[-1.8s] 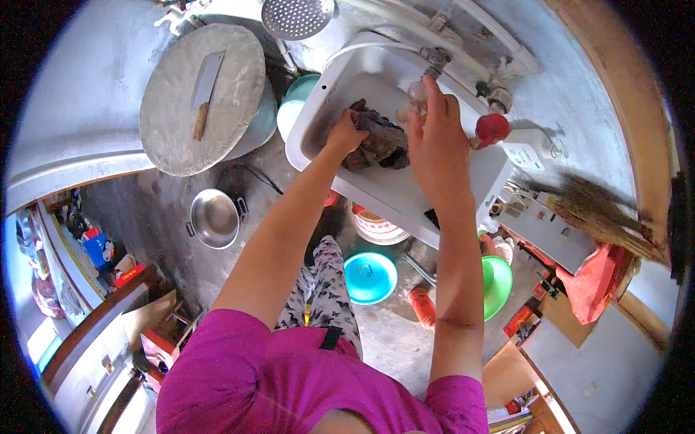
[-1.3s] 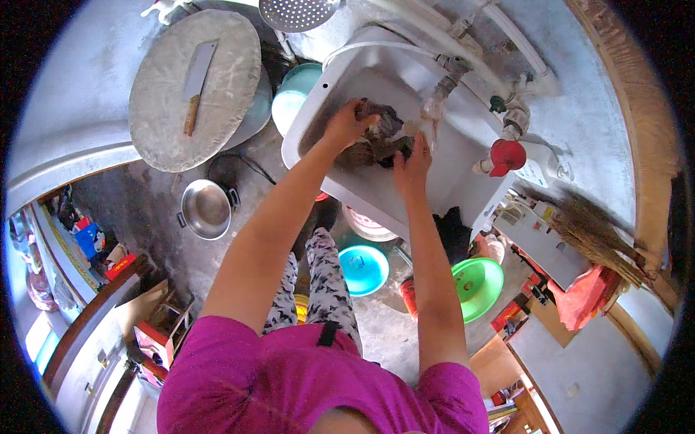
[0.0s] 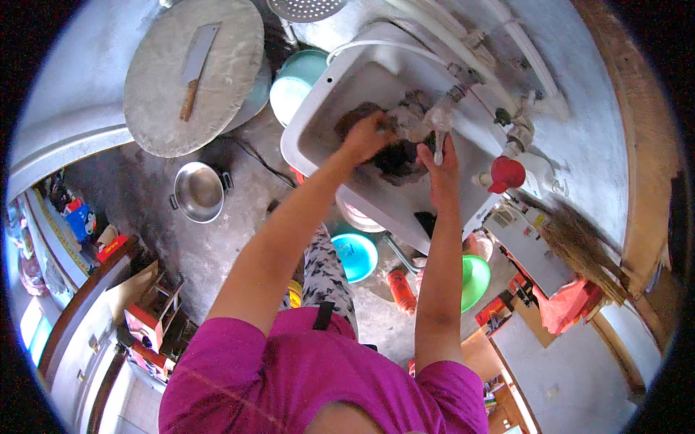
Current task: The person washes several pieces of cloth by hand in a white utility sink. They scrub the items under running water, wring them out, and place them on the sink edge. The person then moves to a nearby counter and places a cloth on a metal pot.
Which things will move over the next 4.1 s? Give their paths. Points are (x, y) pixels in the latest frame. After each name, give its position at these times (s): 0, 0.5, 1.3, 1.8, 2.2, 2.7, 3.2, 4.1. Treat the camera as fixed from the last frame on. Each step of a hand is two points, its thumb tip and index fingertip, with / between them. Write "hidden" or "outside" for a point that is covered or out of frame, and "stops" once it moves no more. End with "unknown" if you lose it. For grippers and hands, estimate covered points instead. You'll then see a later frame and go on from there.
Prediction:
purple cloth: (410, 112) (449, 158) (461, 151) stops
beige rag: (356, 119) (369, 128) (381, 124) (382, 129) (383, 126) (367, 124) (386, 123) (362, 108)
black cloth: (396, 161) (398, 160) (422, 171) (423, 160) stops
gray cloth: (404, 177) hidden hidden hidden (446, 159) stops
left hand: (385, 129)/(378, 116) (383, 113)/(372, 120) (391, 110)/(387, 106) (373, 112)/(367, 112) (365, 121)/(380, 122) (371, 116)/(367, 119) (381, 103)/(380, 100) (364, 116)/(370, 115)
right hand: (423, 141)/(429, 129) (430, 166)/(452, 146) (417, 152)/(428, 136) (397, 141)/(409, 125) (389, 108)/(395, 102) (373, 132)/(373, 134) (394, 120)/(399, 116) (372, 124)/(378, 119)

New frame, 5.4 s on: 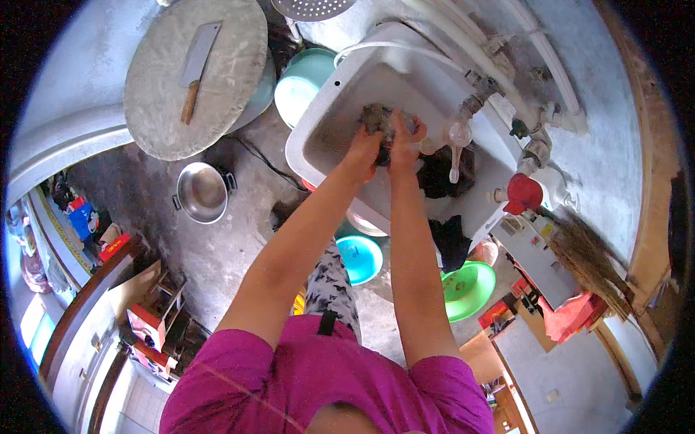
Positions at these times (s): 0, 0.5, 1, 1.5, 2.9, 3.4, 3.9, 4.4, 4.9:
purple cloth: (389, 139) (382, 131) (348, 113) (384, 119) (378, 118) (392, 124) (394, 111) (410, 146) (419, 169)
beige rag: (376, 119) (373, 117) (392, 126) (412, 130) (406, 132) (371, 121) (384, 102) (410, 177) (404, 194)
left hand: (379, 129)/(376, 121) (373, 125)/(364, 118) (384, 125)/(387, 129) (392, 125)/(390, 128) (384, 121)/(379, 113) (398, 123)/(390, 116) (407, 116)/(392, 119) (394, 112)/(417, 126) (402, 131)/(397, 138)
right hand: (387, 119)/(407, 116) (414, 121)/(416, 120) (382, 125)/(395, 122) (410, 126)/(397, 118) (394, 121)/(397, 118) (404, 130)/(396, 120) (396, 132)/(391, 124) (416, 126)/(398, 115) (407, 129)/(410, 118)

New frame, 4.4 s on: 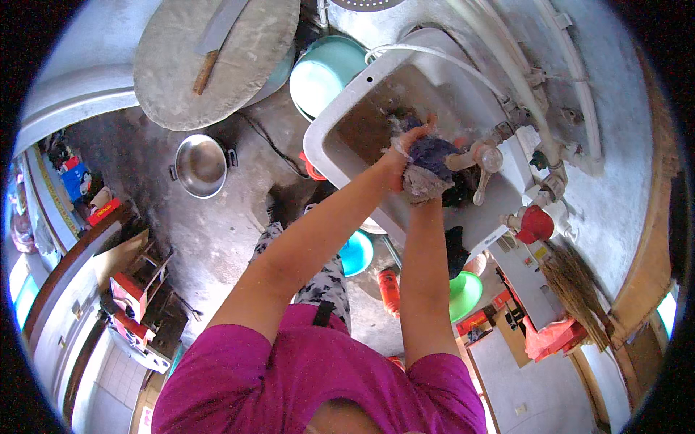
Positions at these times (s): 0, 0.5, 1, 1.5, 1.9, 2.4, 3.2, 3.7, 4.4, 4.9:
purple cloth: (432, 155) (433, 178) (418, 171) (417, 126) (411, 138) (405, 135) (432, 141) (424, 131) (448, 160) (457, 201)
beige rag: (422, 183) (411, 198) (392, 178) (397, 157) hidden hidden (416, 139) (429, 165) (445, 203) (463, 233)
left hand: (419, 118)/(438, 134) (422, 136)/(413, 141) (429, 121)/(412, 130) (400, 109)/(415, 126) (407, 120)/(403, 122) (401, 113)/(414, 131) (426, 146)/(422, 130) (438, 138)/(422, 133) (458, 182)/(460, 180) (476, 211)/(485, 221)
right hand: (437, 135)/(420, 120) (424, 134)/(428, 123) (437, 138)/(419, 126) (419, 154)/(428, 146) (409, 140)/(410, 139) (418, 139)/(421, 141) (440, 129)/(425, 120) (441, 143)/(425, 129) (488, 186)/(469, 168) (489, 187)/(475, 173)

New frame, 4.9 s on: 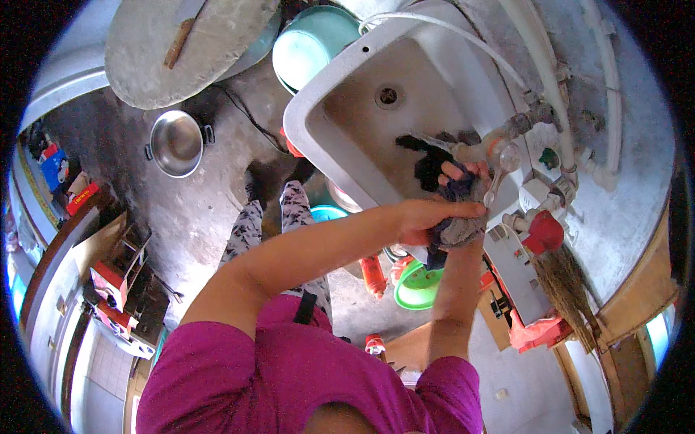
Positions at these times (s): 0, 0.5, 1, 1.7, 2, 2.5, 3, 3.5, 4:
purple cloth: (456, 193) (430, 176) (416, 163) (333, 134) (317, 131) (319, 125) (324, 123) (324, 131) (322, 137)
beige rag: (460, 228) (442, 203) (426, 190) (326, 165) (322, 164) (326, 162) (331, 158) (322, 162) (322, 162)
black cloth: (427, 161) (427, 161) (469, 169) (404, 119) (390, 130) (382, 131) (393, 135) (386, 135) (392, 125)
gray cloth: (467, 178) (467, 178) (467, 178) (467, 178) (467, 178) (432, 161) (435, 154) (431, 163) (437, 155)
left hand: (477, 207)/(484, 216) (459, 209)/(453, 201) (402, 211)/(384, 169) (313, 171)/(308, 97) (312, 173)/(295, 104) (315, 170)/(302, 104) (320, 167)/(305, 101) (306, 164)/(336, 109) (316, 169)/(333, 88)
right hand: (492, 181)/(478, 164) (438, 155)/(442, 141) (441, 163)/(467, 148) (405, 124)/(414, 108) (381, 146)/(391, 122) (385, 134)/(392, 114) (401, 137)/(420, 116) (381, 137)/(393, 116) (387, 141)/(394, 113)

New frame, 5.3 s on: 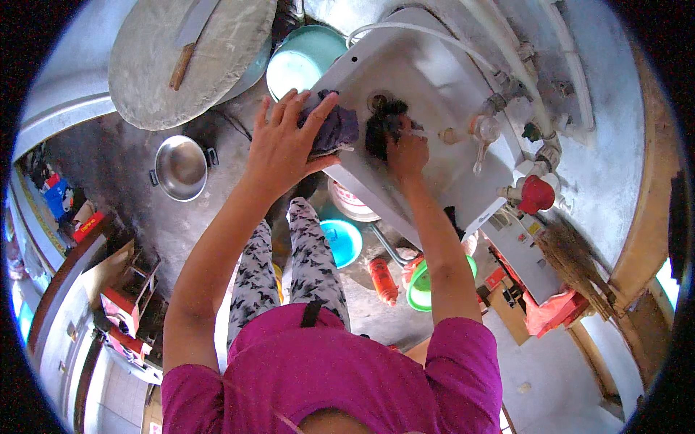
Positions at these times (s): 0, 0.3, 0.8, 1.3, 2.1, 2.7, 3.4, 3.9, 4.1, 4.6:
purple cloth: (331, 126) (314, 129) stops
beige rag: (331, 151) (293, 159) stops
black cloth: (382, 129) (411, 115) (419, 139) (383, 120) (403, 138) (412, 159) (392, 110) (384, 109) (386, 110) (414, 149)
gray cloth: (410, 128) (438, 112) (435, 131) (398, 129) (418, 122) (417, 124) (416, 126) (408, 133) (409, 138) (442, 176)
clear plastic faucet handle: (484, 143) (484, 143) (484, 143) (484, 143) (484, 143) (484, 143) (484, 143) (473, 149) (468, 136) (481, 139)
left hand: (335, 156)/(336, 96) (416, 179)/(398, 128) (414, 131)/(409, 132) (380, 105)/(383, 105) (396, 108)/(412, 116) (404, 131)/(401, 130) (390, 113)/(394, 129) (381, 122)/(388, 124) (389, 119)/(395, 129) (421, 153)/(456, 162)
right hand: (392, 137)/(406, 120) (438, 110)/(447, 107) (432, 120)/(425, 118) (388, 119)/(395, 118) (391, 147)/(414, 119) (421, 139)/(413, 135) (482, 212)/(478, 178) (484, 158)/(478, 126) (473, 145)/(482, 117) (467, 190)/(449, 155)

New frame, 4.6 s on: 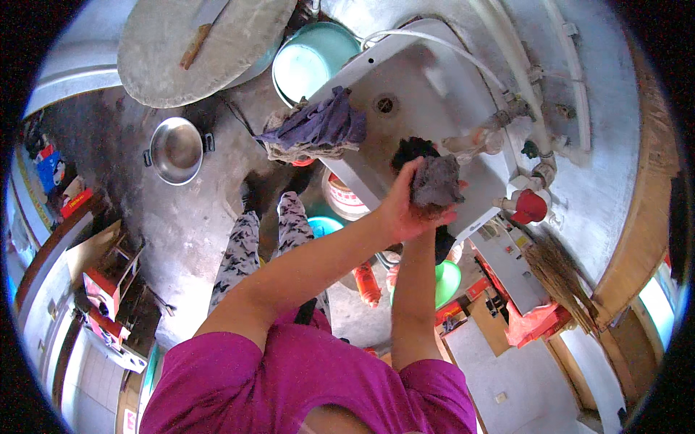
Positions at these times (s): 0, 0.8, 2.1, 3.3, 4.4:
black cloth: (413, 153) (428, 166) (432, 154) (453, 201) (403, 207)
gray cloth: (437, 181) (444, 142) (449, 182) (461, 207) (434, 221)
left hand: (421, 157)/(454, 169) (423, 179)/(415, 151) (449, 167)/(429, 143) (440, 255)/(436, 246) (394, 212)/(397, 191)
right hand: (461, 197)/(445, 161) (431, 149)/(436, 144) (481, 174)/(463, 154) (439, 163)/(447, 183) (467, 195)/(447, 189)

